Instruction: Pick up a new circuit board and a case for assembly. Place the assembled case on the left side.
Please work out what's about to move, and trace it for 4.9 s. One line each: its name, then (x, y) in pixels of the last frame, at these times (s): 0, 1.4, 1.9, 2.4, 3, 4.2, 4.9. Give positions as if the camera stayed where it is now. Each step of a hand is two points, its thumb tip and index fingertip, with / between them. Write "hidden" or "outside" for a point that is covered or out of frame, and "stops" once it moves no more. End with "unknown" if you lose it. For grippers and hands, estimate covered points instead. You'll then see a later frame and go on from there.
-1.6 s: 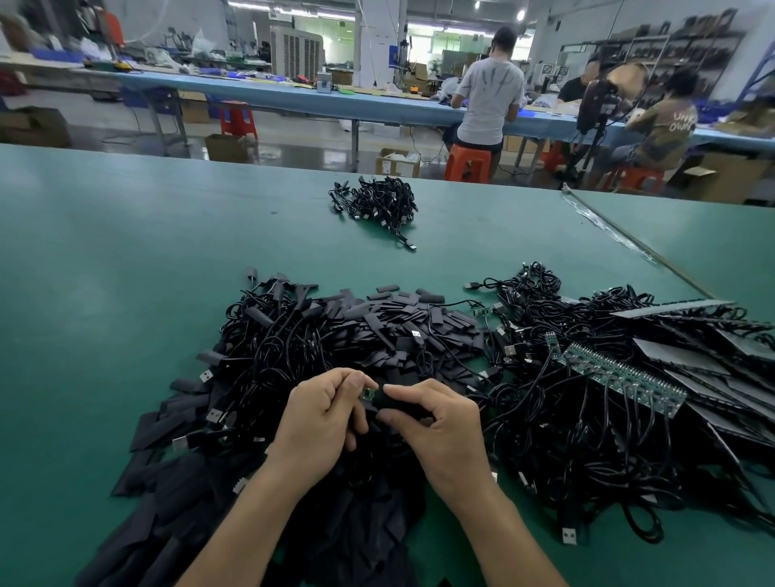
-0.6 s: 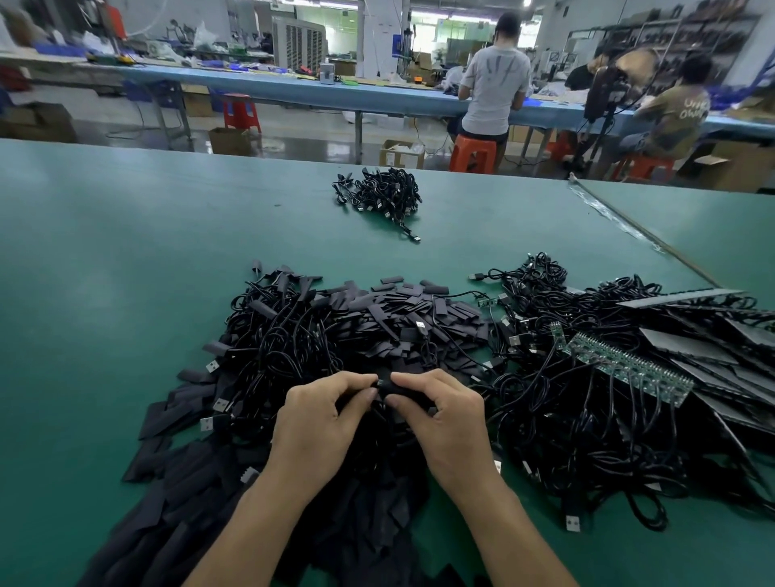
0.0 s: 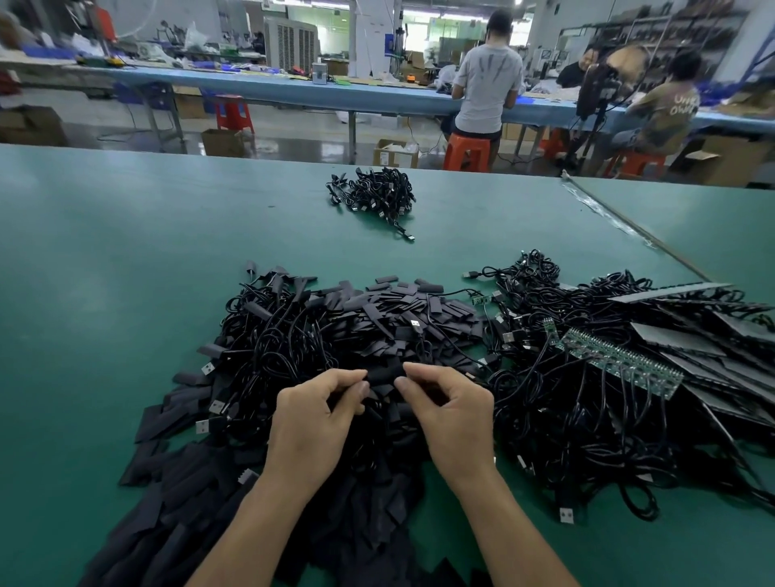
small circuit board with USB cable: (551, 332) (497, 331) (453, 301) (398, 264) (351, 322) (358, 346) (349, 345)
circuit board strip with cables: (621, 363) (573, 348) (569, 352) (552, 351) stops
left hand: (364, 387)/(368, 372) (416, 365)/(422, 349) (416, 385)/(420, 379) (361, 301)/(399, 301) (339, 335)/(348, 312) (345, 360)/(353, 333) (338, 360)/(343, 334)
right hand: (397, 381)/(402, 363) (476, 330)/(464, 318) (451, 343)/(453, 346) (411, 279)/(414, 282) (398, 371)/(409, 346) (404, 385)/(413, 386) (374, 361)/(391, 365)

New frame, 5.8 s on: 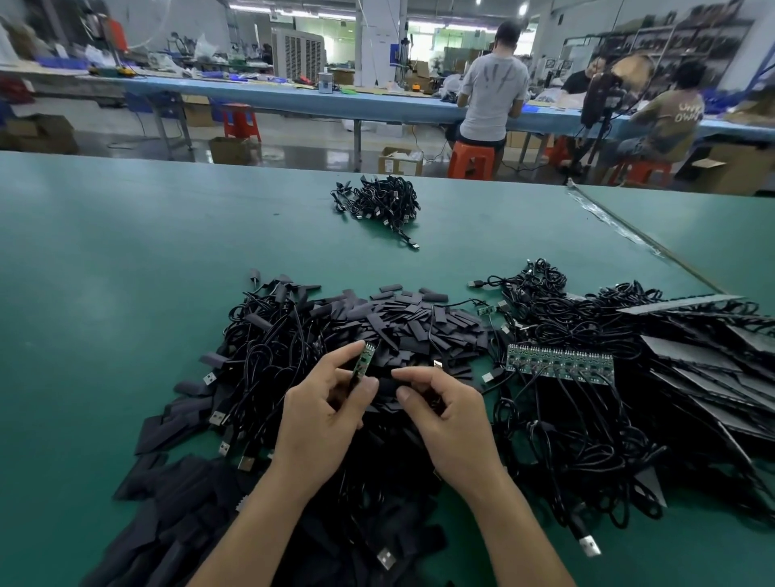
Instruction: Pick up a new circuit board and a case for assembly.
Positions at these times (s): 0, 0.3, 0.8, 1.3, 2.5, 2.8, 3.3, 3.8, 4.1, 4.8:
small circuit board with USB cable: (364, 361) (367, 362) (372, 365) (383, 381) (385, 385) (385, 386) (385, 386) (387, 387) (388, 388) (384, 398)
black sleeve case: (390, 387) (396, 393) (414, 388) (411, 388) (415, 389) (416, 388) (416, 390) (417, 390) (417, 392) (409, 402)
left hand: (370, 381)/(365, 342) (369, 384)/(368, 346) (359, 382)/(362, 365) (362, 388)/(374, 375) (365, 391)/(377, 378) (365, 391)/(377, 378) (364, 390)/(376, 378) (366, 393)/(378, 379) (366, 393)/(378, 381) (375, 402)/(391, 386)
right hand: (399, 392)/(390, 373) (384, 404)/(385, 375) (404, 395)/(408, 373) (403, 398)/(404, 377) (400, 396)/(403, 375) (400, 399)/(410, 368) (401, 399)/(404, 380) (397, 400)/(405, 378) (398, 399)/(404, 379) (386, 409)/(389, 386)

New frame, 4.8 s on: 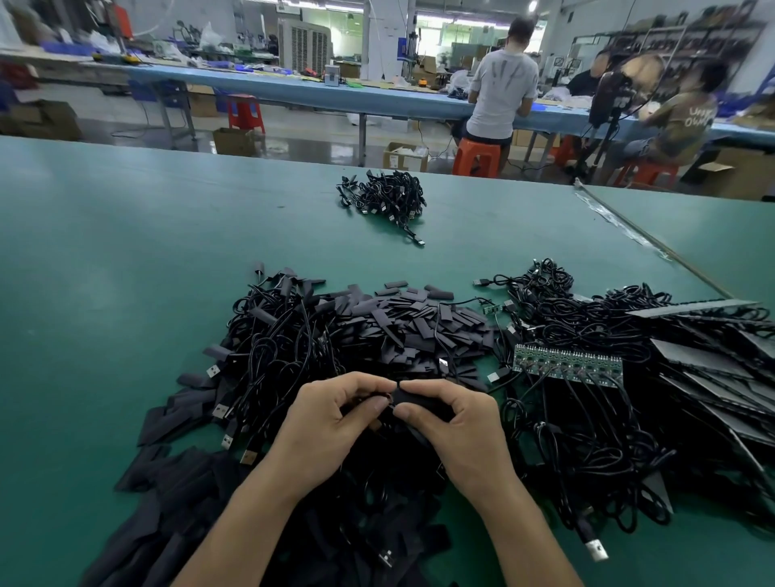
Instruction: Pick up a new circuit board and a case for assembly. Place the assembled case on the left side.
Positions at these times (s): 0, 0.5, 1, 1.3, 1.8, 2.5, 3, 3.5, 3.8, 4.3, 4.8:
black sleeve case: (415, 402) (418, 402) (412, 397) (411, 401) (411, 400) (403, 387) (399, 385) (397, 382) (350, 348) (282, 298) (283, 293)
circuit board strip with cables: (568, 367) (568, 367) (568, 367) (568, 367) (568, 367) (568, 367) (568, 367) (568, 367) (568, 367) (562, 366) (510, 349)
left hand: (381, 401)/(397, 385) (378, 393)/(389, 403) (376, 391)/(389, 403) (376, 395)/(385, 415) (374, 393)/(385, 412) (376, 390)/(387, 407) (374, 386)/(383, 404) (375, 386)/(384, 404) (336, 344)/(349, 356) (281, 328)/(264, 297) (451, 382)/(449, 352)
right hand: (393, 408)/(396, 385) (396, 412)/(401, 385) (400, 408)/(407, 380) (397, 409)/(403, 387) (398, 413)/(403, 387) (397, 400)/(413, 365) (396, 398)/(407, 373) (390, 398)/(408, 358) (449, 363)/(446, 339) (527, 358)/(541, 337) (467, 347)/(478, 344)

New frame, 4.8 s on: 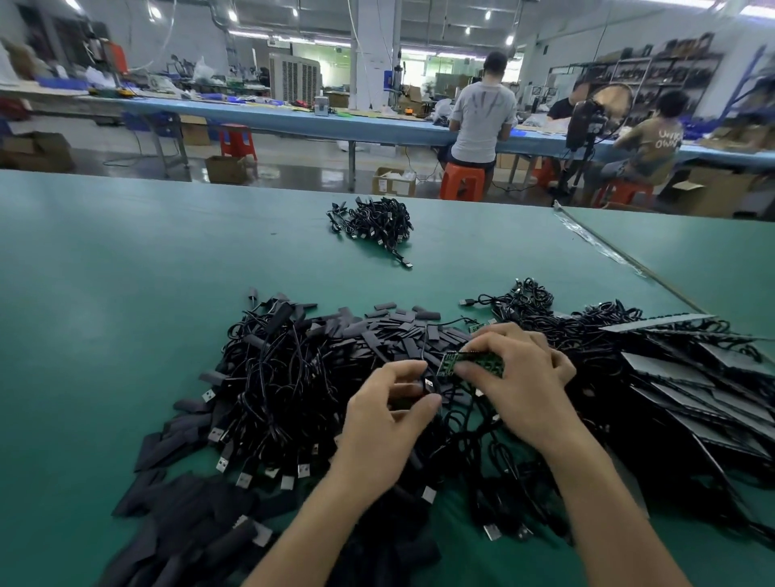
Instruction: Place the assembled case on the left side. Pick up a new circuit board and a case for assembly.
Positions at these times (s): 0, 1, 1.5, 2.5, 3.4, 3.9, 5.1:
small circuit board with USB cable: (446, 364) (433, 385) (427, 381) (413, 369) (410, 376) (321, 332) (361, 385)
circuit board strip with cables: (484, 364) (454, 387) (449, 383) (428, 373) (422, 377) hidden (520, 405)
left hand: (435, 397)/(432, 369) (436, 386)/(439, 388) (435, 388)/(431, 385) (418, 379)/(420, 376) (410, 365)/(414, 371) (340, 300)/(350, 299) (359, 389)/(373, 378)
right hand: (450, 364)/(459, 361) (438, 386)/(430, 390) (431, 383)/(433, 388) (419, 369)/(414, 376) (414, 364)/(402, 369) (503, 361)/(493, 347) (398, 389)/(387, 377)

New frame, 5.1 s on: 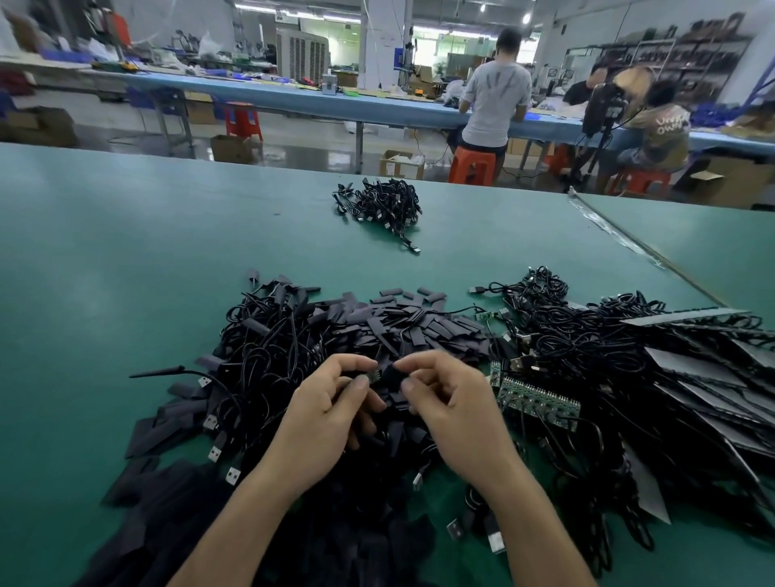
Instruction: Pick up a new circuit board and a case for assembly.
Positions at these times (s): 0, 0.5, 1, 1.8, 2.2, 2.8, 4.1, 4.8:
small circuit board with USB cable: (363, 375) (367, 384) (371, 388) (377, 394) (379, 403) (381, 407) (384, 392) (383, 407)
black sleeve case: (394, 378) (403, 405) (407, 406) (411, 399) (411, 406) (411, 413) (413, 403) (410, 413)
left hand: (361, 380)/(376, 368) (375, 395)/(376, 375) (378, 398)/(374, 386) (357, 378)/(380, 391) (363, 381)/(383, 400) (367, 387)/(382, 405) (374, 404)/(377, 388) (376, 415)/(381, 416)
right hand: (402, 381)/(392, 368) (375, 414)/(376, 387) (377, 413)/(379, 389) (392, 410)/(398, 382) (388, 423)/(395, 391) (391, 425)/(396, 398) (393, 416)/(402, 385) (390, 420)/(394, 400)

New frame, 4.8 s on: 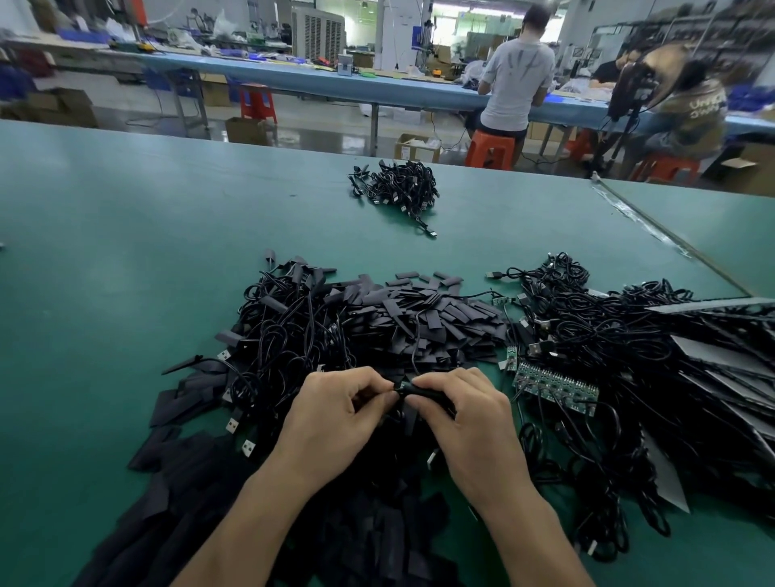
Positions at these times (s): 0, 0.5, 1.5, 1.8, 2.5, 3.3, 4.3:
black sleeve case: (427, 395) (428, 396) (425, 394) (421, 389) (427, 390) (419, 378) (420, 373)
left hand: (393, 395)/(399, 396) (400, 399)/(402, 397) (396, 398)/(396, 399) (395, 398)/(397, 390) (395, 392)/(401, 390) (399, 389)/(398, 380) (403, 387)/(404, 369)
right hand: (408, 400)/(412, 380) (409, 402)/(412, 379) (412, 393)/(417, 390) (409, 397)/(413, 379) (411, 401)/(417, 376) (419, 388)/(434, 363) (423, 384)/(436, 359)

